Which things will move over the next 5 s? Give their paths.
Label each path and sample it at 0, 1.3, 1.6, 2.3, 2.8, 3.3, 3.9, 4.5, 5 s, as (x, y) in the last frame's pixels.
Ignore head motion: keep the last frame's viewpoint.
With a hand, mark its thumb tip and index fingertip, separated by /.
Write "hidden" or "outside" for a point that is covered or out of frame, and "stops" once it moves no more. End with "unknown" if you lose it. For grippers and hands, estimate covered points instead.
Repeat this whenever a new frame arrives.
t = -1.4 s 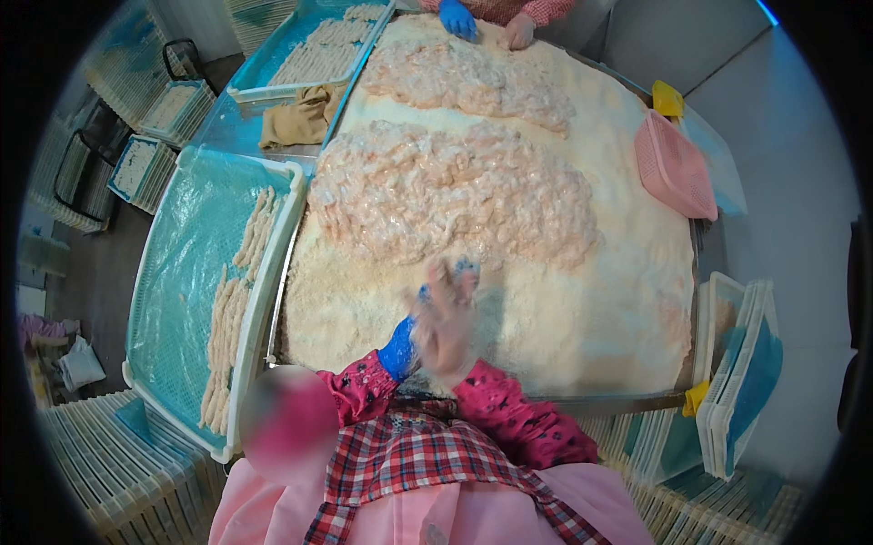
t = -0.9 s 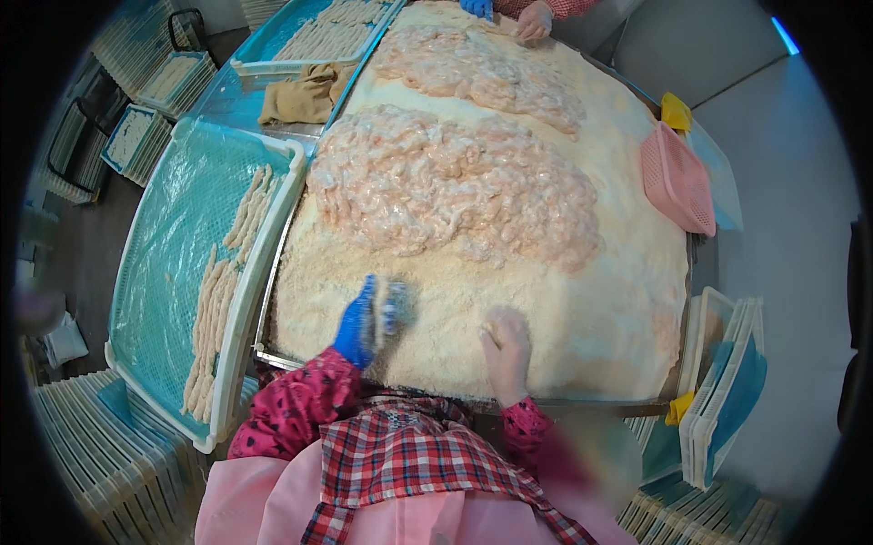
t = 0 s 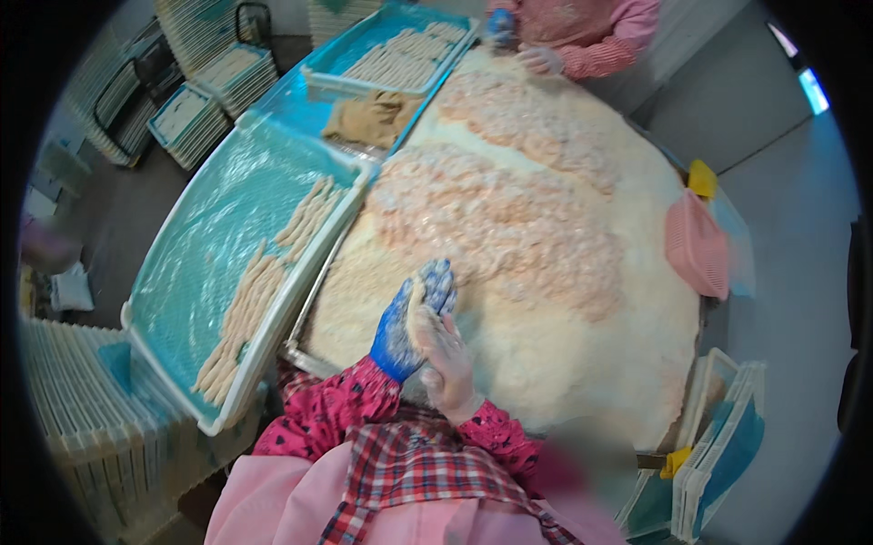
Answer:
breaded chicken strip: (420, 316) hidden (468, 344) (443, 319) (196, 357) stops
breaded chicken strip: hidden hidden hidden hidden (552, 243) (485, 322) (486, 342) (457, 309) (225, 239)
left hand: (421, 292)/(440, 264) (501, 336)/(506, 291) (484, 321)/(498, 308) (429, 299)/(456, 283) (184, 328)/(199, 324) (307, 314)/(305, 291) (462, 353)/(476, 328) (440, 329)/(462, 292) (216, 236)/(226, 224)
right hand: (424, 366)/(428, 318) (504, 357)/(521, 315) (537, 356)/(561, 329) (487, 284)/(515, 247) (553, 240)/(553, 233) (497, 361)/(506, 337) (537, 363)/(557, 355) (457, 339)/(463, 292) (527, 248)/(532, 237)

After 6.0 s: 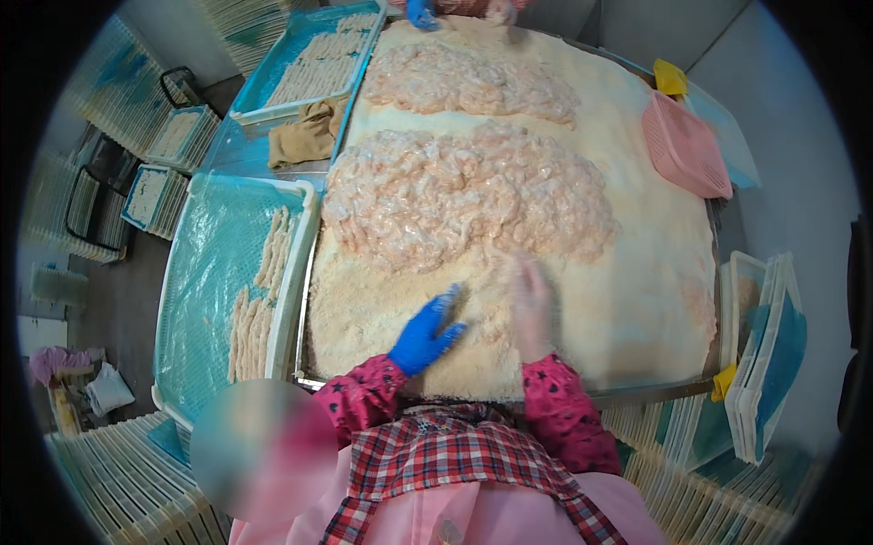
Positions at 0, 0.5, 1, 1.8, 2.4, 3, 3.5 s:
breaded chicken strip: (464, 273) (452, 310) (445, 307) (436, 308) (226, 225) (254, 242) (254, 242)
breaded chicken strip: hidden hidden hidden (492, 287) (487, 303) (455, 306) (412, 319)
left hand: (457, 322)/(450, 286) (439, 339)/(438, 293) (436, 302)/(444, 281) (437, 316)/(436, 300) (232, 225)/(239, 217) (443, 353)/(452, 331) (425, 333)/(425, 304)
right hand: (508, 270)/(512, 254) (478, 323)/(477, 303) (485, 301)/(489, 268) (510, 317)/(503, 301) (496, 308)/(496, 293) (473, 305)/(462, 288) (528, 332)/(524, 320)

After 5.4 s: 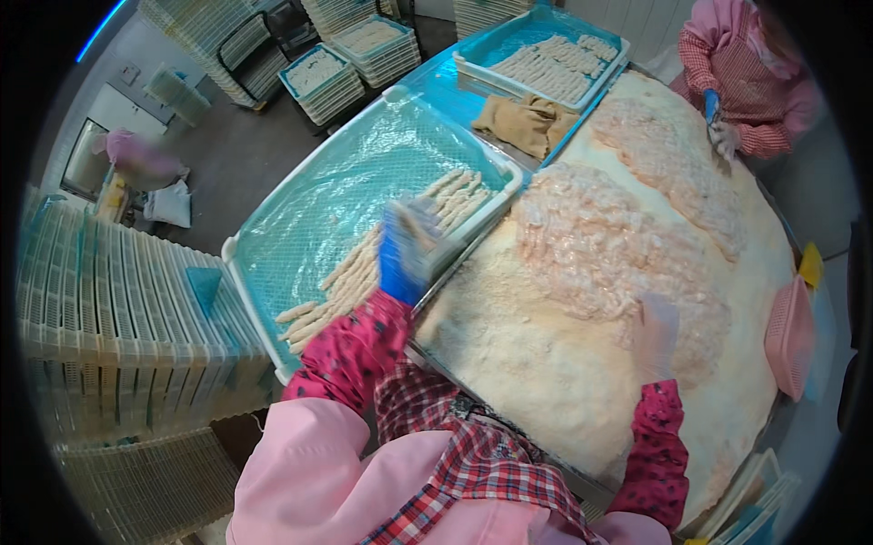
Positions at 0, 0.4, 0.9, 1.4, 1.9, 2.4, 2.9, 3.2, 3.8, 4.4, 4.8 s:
breaded chicken strip: (416, 226) (356, 247) (356, 252) (356, 252) (356, 252) (356, 252) hidden hidden hidden hidden hidden
breaded chicken strip: hidden (654, 310) (625, 342) (596, 371) (569, 363) (532, 300) (488, 233) (401, 184) hidden hidden hidden
breaded chicken strip: hidden hidden hidden hidden hidden hidden hidden (633, 285) (613, 330) (586, 370) (535, 306)
left hand: (392, 210)/(414, 201) (353, 228)/(354, 213) (550, 370)/(566, 338) (576, 378)/(589, 355) (552, 374)/(576, 355) (568, 370)/(580, 355) (463, 206)/(485, 200) (394, 164)/(402, 168) (436, 236)/(440, 210) (549, 370)/(573, 348) (554, 360)/(572, 335)
right hand: (639, 311)/(641, 299) (642, 308)/(649, 299) (622, 404)/(641, 391) (608, 387)/(620, 368) (613, 400)/(627, 383) (589, 355)/(605, 326) (632, 292)/(636, 274) (632, 292)/(634, 279) (582, 379)/(583, 368) (588, 403)/(613, 378) (607, 391)/(630, 373)

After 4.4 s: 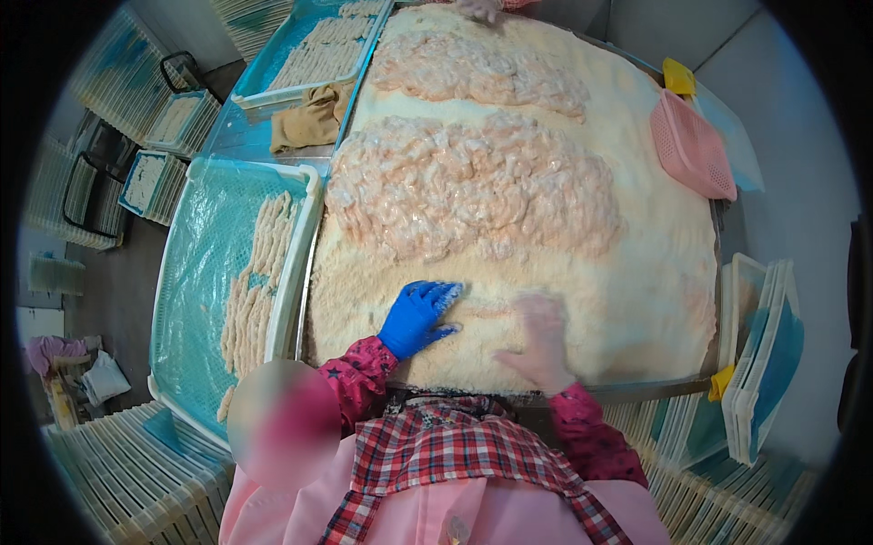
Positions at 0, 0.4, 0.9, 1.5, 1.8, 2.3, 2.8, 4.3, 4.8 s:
breaded chicken strip: (484, 305) (397, 276) (300, 242) (221, 215) (231, 220) (252, 230) stops
breaded chicken strip: hidden hidden hidden (534, 212) (554, 219) (488, 300) (425, 307) hidden (294, 277)
left hand: (458, 323)/(467, 290) (458, 311)/(460, 279) (453, 296)/(460, 284) (227, 218)/(231, 211) (250, 223)/(248, 212) (464, 321)/(475, 279) (421, 282)/(437, 280) (432, 303)/(443, 264) (259, 267)/(276, 246)
right hand: (514, 332)/(522, 296) (528, 311)/(539, 282) (447, 302)/(451, 255) (529, 217)/(537, 203) (539, 234)/(543, 221) (536, 330)/(531, 307) (536, 310)/(547, 292) (436, 323)/(428, 268) (525, 230)/(517, 219)

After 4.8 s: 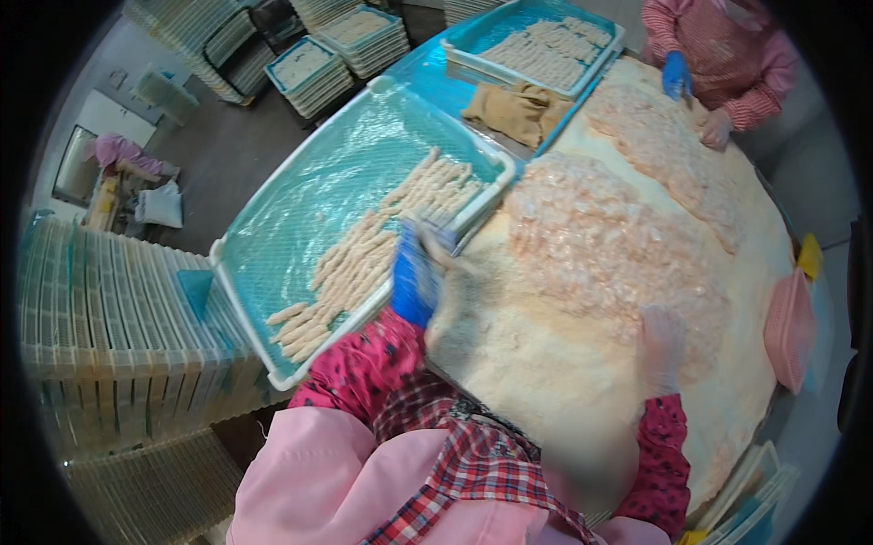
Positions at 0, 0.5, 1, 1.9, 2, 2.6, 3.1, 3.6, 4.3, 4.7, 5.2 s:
breaded chicken strip: (439, 251) (330, 243) (341, 246) (341, 246) (341, 246) (341, 246) (341, 246) (341, 246) hidden hidden hidden
breaded chicken strip: hidden (665, 319) (593, 341) (573, 359) (572, 354) (586, 352) (556, 337) (476, 247) (369, 139) (414, 163) (414, 175)
breaded chicken strip: hidden hidden hidden hidden hidden hidden hidden hidden (647, 299) (616, 329) (573, 367)
left hand: (406, 220)/(430, 209) (324, 217)/(340, 215) (496, 332)/(504, 297) (527, 368)/(561, 331) (541, 365)/(572, 328) (542, 354)/(557, 332) (559, 335)/(566, 325) (548, 369)/(562, 335) (374, 140)/(393, 142) (412, 151)/(419, 138) (555, 370)/(583, 339)
right hand: (646, 323)/(646, 311) (660, 317)/(666, 309) (607, 387)/(622, 369) (587, 393)/(612, 357) (570, 381)/(598, 345) (604, 378)/(620, 364) (602, 373)/(624, 350) (560, 358)/(568, 313) (643, 301)/(651, 291) (616, 349)/(621, 335) (612, 385)/(623, 367)

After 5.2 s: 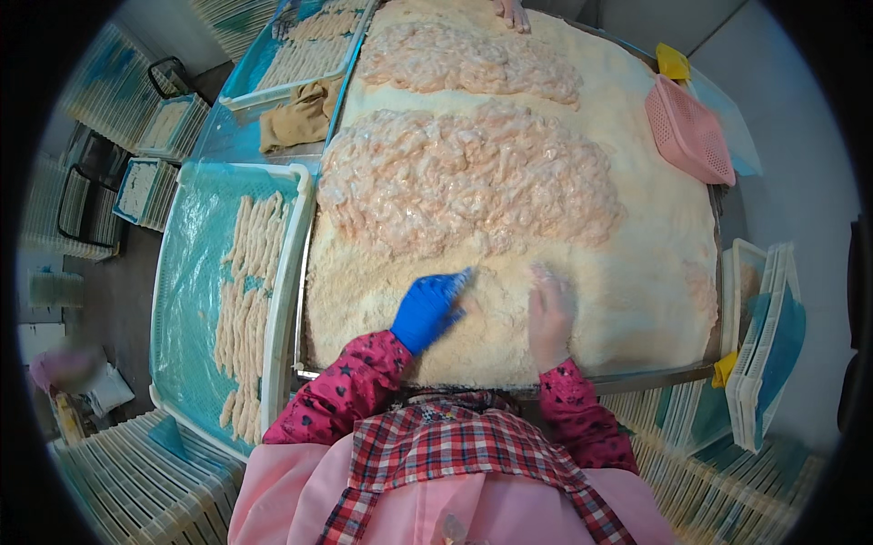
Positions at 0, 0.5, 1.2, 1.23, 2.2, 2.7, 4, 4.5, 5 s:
breaded chicken strip: (473, 302) (422, 263) (412, 302) (419, 304) (309, 239) (233, 243) stops
breaded chicken strip: hidden hidden hidden hidden hidden (553, 197) (471, 293) (474, 282) (491, 283)
left hand: (462, 314)/(466, 272) (430, 274)/(427, 254) (398, 268)/(432, 243) (403, 270)/(438, 245) (271, 225)/(289, 204) (218, 221)/(236, 215) (425, 303)/(415, 267) (454, 302)/(463, 276) (471, 304)/(476, 278)
right hand: (522, 295)/(519, 274) (498, 303)/(489, 286) (445, 333)/(440, 306) (454, 324)/(451, 292) (538, 204)/(529, 193) (540, 205)/(539, 194) (507, 314)/(511, 298) (491, 308)/(495, 281) (521, 298)/(527, 272)

